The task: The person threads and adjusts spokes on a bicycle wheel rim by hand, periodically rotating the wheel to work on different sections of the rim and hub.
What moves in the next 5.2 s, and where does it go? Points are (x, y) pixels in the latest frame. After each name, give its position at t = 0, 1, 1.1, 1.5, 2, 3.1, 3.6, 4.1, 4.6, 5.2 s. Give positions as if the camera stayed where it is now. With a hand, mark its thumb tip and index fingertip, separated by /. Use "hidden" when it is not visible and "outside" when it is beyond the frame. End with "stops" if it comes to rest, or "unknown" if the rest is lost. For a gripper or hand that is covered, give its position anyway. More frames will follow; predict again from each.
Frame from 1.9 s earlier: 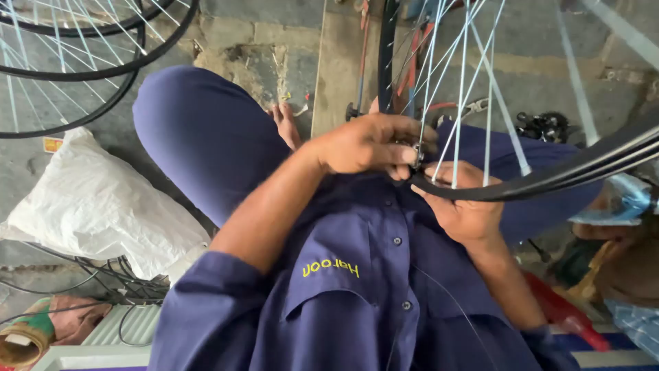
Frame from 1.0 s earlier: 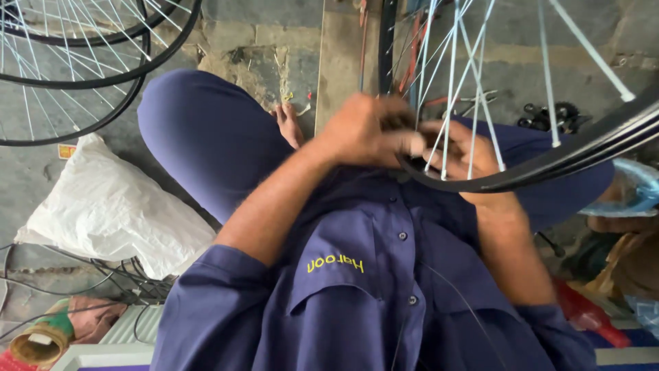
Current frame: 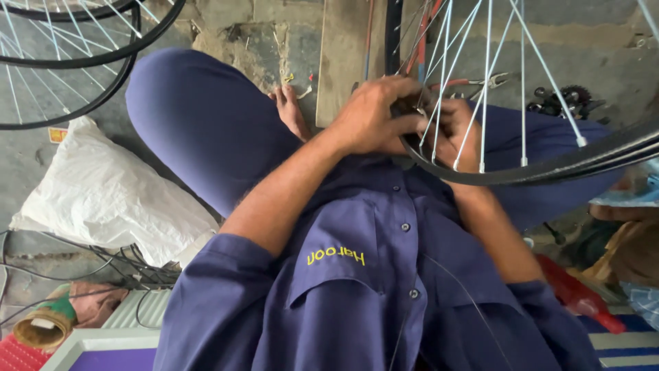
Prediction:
black bicycle wheel with silver spokes: (515, 77) (510, 80) (511, 80) (512, 79) (512, 70) (516, 85) (504, 65) (523, 72) (512, 90) (487, 89)
round metal spoke wrench: (421, 110) (405, 99) (405, 101) (408, 109) (403, 109) (417, 112) (407, 111) (400, 94) (468, 67) (458, 70)
left hand: (419, 125)/(420, 97) (409, 104)/(404, 86) (415, 110)/(404, 91) (418, 122)/(405, 99) (419, 111)/(396, 99) (413, 95)/(419, 72) (402, 125)/(403, 98) (466, 168)/(464, 122) (437, 185)/(450, 155) (394, 149)/(405, 126)
right hand: (422, 123)/(431, 111) (418, 160)/(432, 150) (419, 162)/(434, 151) (424, 166)/(441, 154) (415, 161)/(424, 147) (414, 123)/(416, 116) (434, 129)/(435, 109) (401, 101)/(400, 85) (467, 72)/(478, 65) (456, 77)/(467, 67)

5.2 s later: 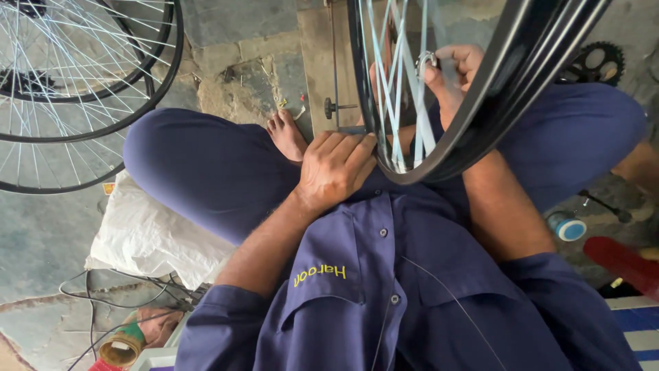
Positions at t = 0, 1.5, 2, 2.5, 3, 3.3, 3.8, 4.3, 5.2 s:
black bicycle wheel with silver spokes: (463, 74) (498, 45) (499, 48) (491, 52) (491, 50) (490, 44) (495, 26) (488, 43) (478, 62)
round metal spoke wrench: (427, 63) (400, 101) (399, 99) (398, 97) (394, 105) (385, 102) (385, 102) (375, 83) (384, 130)
left hand: (372, 157)/(373, 135) (390, 84)/(377, 40) (390, 91)/(378, 45) (380, 70)/(382, 51) (383, 82)/(382, 60) (383, 110)/(389, 82) (394, 106)/(378, 87) (370, 92)/(371, 71) (385, 123)/(391, 112)
right hand: (425, 70)/(438, 56) (405, 100)/(397, 87) (379, 109)/(390, 92) (398, 111)/(405, 87) (398, 102)/(397, 88) (396, 110)/(394, 95) (386, 141)/(387, 111) (389, 159)/(397, 143) (397, 162)/(412, 153)

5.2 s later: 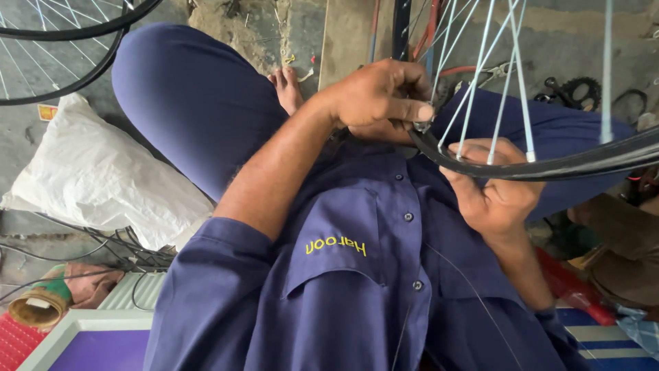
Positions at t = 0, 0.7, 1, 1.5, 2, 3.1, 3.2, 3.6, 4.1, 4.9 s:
black bicycle wheel with silver spokes: (520, 77) (534, 61) (537, 60) (525, 70) (529, 74) (530, 77) (517, 87) (454, 83) (439, 76) (530, 69)
round metal spoke wrench: (422, 122) (422, 108) (455, 140) (437, 133) (424, 100) (449, 59) (464, 59) (438, 63) (442, 72) (450, 90)
left hand: (429, 115)/(431, 105) (432, 116)/(428, 89) (446, 147)/(469, 124) (421, 45)/(418, 13) (429, 70)/(430, 48) (499, 203)/(504, 169) (466, 188)/(473, 160) (410, 147)/(423, 119) (402, 141)/(419, 114) (460, 77)/(442, 3)
right hand: (441, 160)/(459, 153) (428, 163)/(442, 146) (494, 189)/(509, 161) (444, 137)/(441, 118) (422, 101)/(422, 84) (453, 64)/(456, 55) (468, 62)/(471, 52) (441, 66)/(450, 55) (465, 81)/(461, 66) (450, 98)/(454, 77)

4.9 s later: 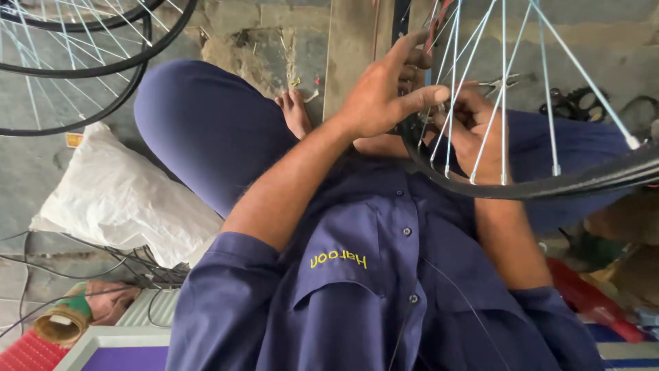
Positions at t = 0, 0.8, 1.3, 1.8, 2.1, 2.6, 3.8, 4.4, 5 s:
round metal spoke wrench: (437, 109) (419, 119) (417, 120) (423, 108) (420, 113) (418, 114) (417, 112) (412, 110) (415, 106)
left hand: (442, 98)/(424, 31) (443, 95)/(423, 28) (443, 96)/(424, 27) (438, 88)/(427, 40) (438, 90)/(424, 40) (435, 91)/(424, 42) (416, 100)/(425, 72) (408, 99)/(420, 77) (417, 120)/(418, 95)
right hand: (437, 116)/(439, 97) (424, 120)/(423, 100) (412, 123)/(418, 99) (419, 109)/(423, 87) (422, 110)/(418, 92) (421, 114)/(417, 96) (410, 110)/(424, 98) (416, 107)/(421, 93) (427, 123)/(428, 109)

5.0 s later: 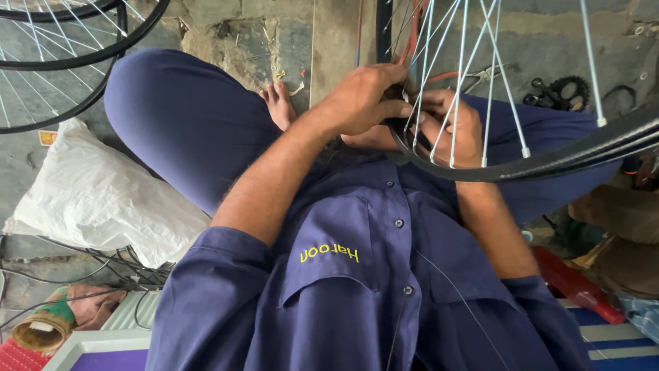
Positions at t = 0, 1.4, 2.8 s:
round metal spoke wrench: (406, 97) (448, 75) (450, 71)
black truing stand adjustment knob: hidden (365, 88) (350, 85)
left hand: (408, 112)/(409, 86) (394, 154)/(403, 131) (359, 69)/(349, 68)
right hand: (418, 114)/(419, 100) (446, 82)/(457, 68) (449, 75)/(464, 61)

